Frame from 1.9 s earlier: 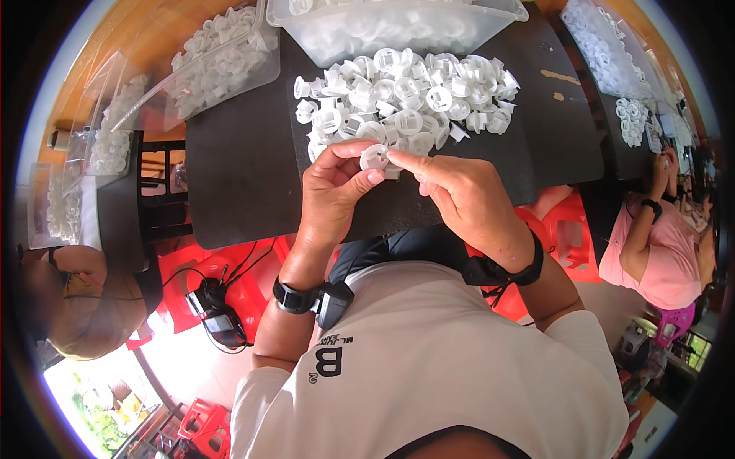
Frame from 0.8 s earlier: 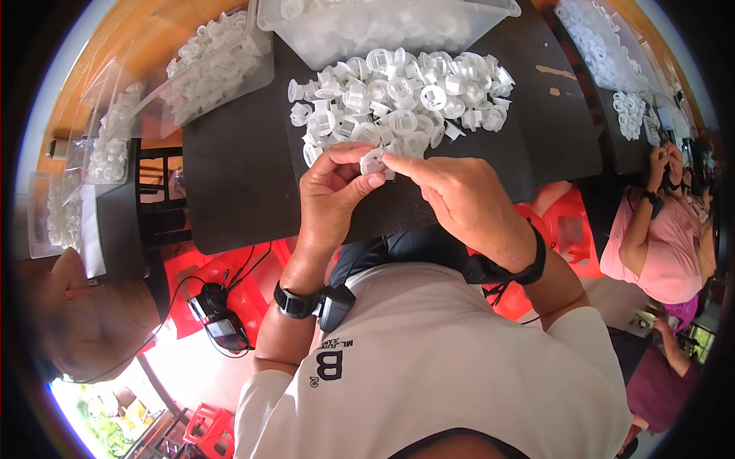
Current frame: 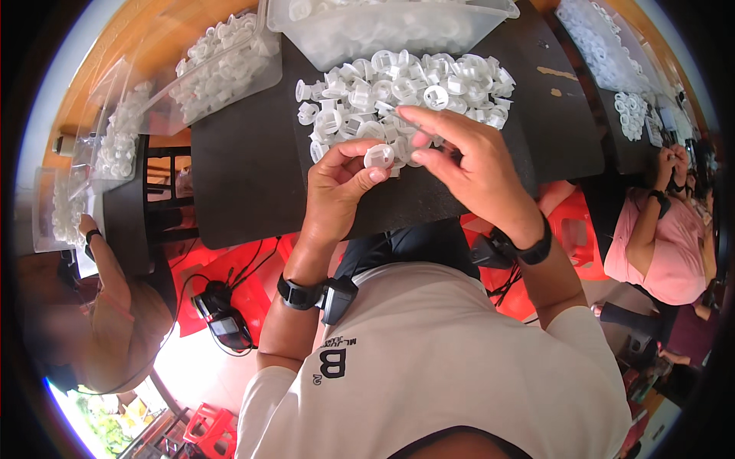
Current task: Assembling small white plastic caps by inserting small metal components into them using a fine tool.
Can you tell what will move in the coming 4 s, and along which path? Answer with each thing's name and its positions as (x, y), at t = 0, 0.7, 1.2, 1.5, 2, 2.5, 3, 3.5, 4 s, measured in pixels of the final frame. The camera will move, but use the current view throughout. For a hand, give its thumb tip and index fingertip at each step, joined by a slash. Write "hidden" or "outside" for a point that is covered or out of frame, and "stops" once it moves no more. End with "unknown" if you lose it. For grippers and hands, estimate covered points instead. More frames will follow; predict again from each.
thin metal hand tool: (402, 117) (397, 140) (390, 155) (389, 158) (385, 158) stops
right hand: (420, 151)/(406, 119) (426, 162)/(409, 137) (430, 179)/(398, 148) (430, 180)/(396, 149) (427, 181)/(393, 151) (424, 184)/(393, 148) (425, 181)/(390, 151) (423, 182)/(389, 151) (420, 185)/(388, 149)

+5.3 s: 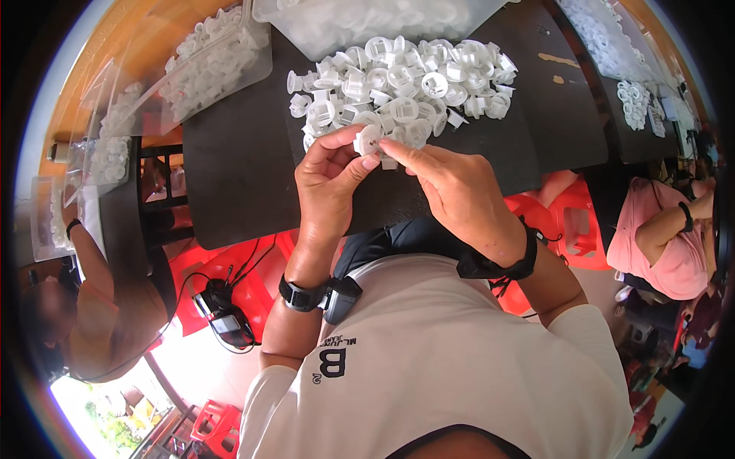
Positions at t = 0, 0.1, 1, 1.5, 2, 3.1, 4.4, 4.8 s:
white plastic cap: (368, 141) (368, 140) (367, 141) (367, 141) (139, 49) hidden hidden hidden
thin metal hand tool: (380, 146) (380, 146) (380, 146) (378, 148) (439, 113) (435, 124) (488, 30) (470, 42)
right hand: (423, 170)/(386, 138) (424, 169)/(386, 138) (423, 172)/(387, 140) (422, 173)/(391, 143) (448, 137)/(446, 107) (433, 155)/(439, 122) (492, 53)/(485, 30) (478, 55)/(466, 43)

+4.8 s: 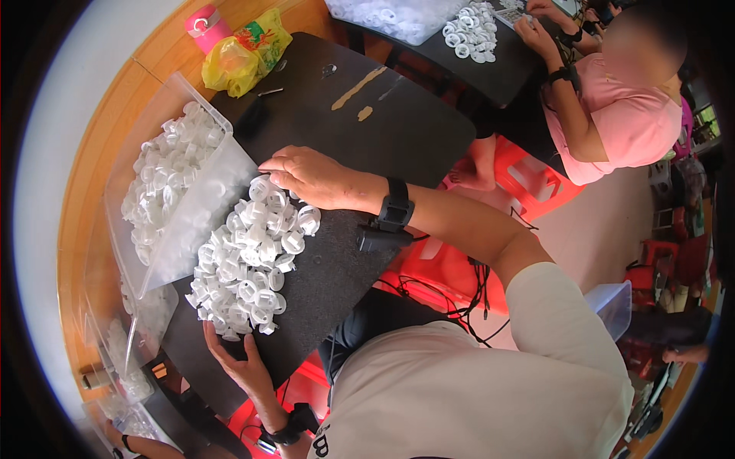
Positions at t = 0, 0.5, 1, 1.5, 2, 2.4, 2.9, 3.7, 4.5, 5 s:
thin metal hand tool: (264, 171) (280, 169) (297, 167) (286, 174) (304, 147) (345, 127) (326, 167) (351, 129) (372, 168) (335, 198)
left hand: (244, 339)/(207, 322) (245, 336)/(207, 322) (244, 337)/(206, 324) (248, 336)/(209, 322) (247, 335)/(209, 320) (246, 337)/(207, 323) (246, 337)/(208, 323) (250, 343)/(210, 326) (252, 367)/(242, 356) (267, 357)/(257, 348)
right hand: (275, 179)/(265, 170) (276, 198)/(262, 187) (309, 170)/(298, 156) (300, 183)/(287, 169) (316, 159)/(304, 137) (348, 149)/(340, 138) (319, 186)/(312, 161) (330, 155)/(318, 141) (345, 184)/(347, 186) (329, 197)/(329, 197)

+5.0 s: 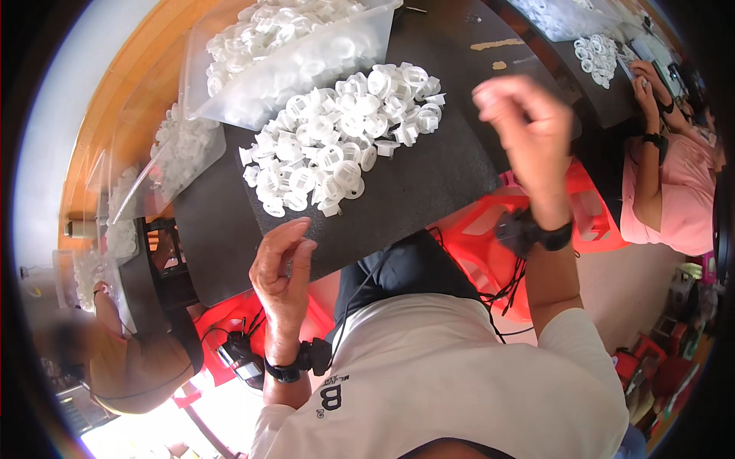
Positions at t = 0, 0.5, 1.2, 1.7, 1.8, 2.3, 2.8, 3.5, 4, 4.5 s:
thin metal hand tool: (472, 108) (426, 121) (440, 126) (453, 115) (453, 108) (388, 182) (370, 207) (357, 221) stops
white plastic cap: hidden (411, 129) (418, 131) (419, 123) (410, 127) (349, 211) (345, 222) (336, 240) (337, 235) (333, 229)
left hand: (306, 245)/(302, 228) (322, 261)/(326, 247) (321, 258)/(321, 235) (341, 238)/(339, 212) (346, 236)/(342, 206) (343, 222)/(338, 200) (345, 225)/(339, 204) (335, 244)/(331, 232) (335, 236)/(332, 225) (326, 223)/(326, 218)
right hand: (483, 96)/(483, 97) (412, 145)/(416, 117) (423, 144)/(421, 121) (420, 140)/(420, 112) (414, 145)/(414, 114) (354, 228)/(348, 197) (354, 238)/(348, 204) (350, 255)/(337, 223) (345, 246)/(338, 219) (341, 242)/(334, 219)

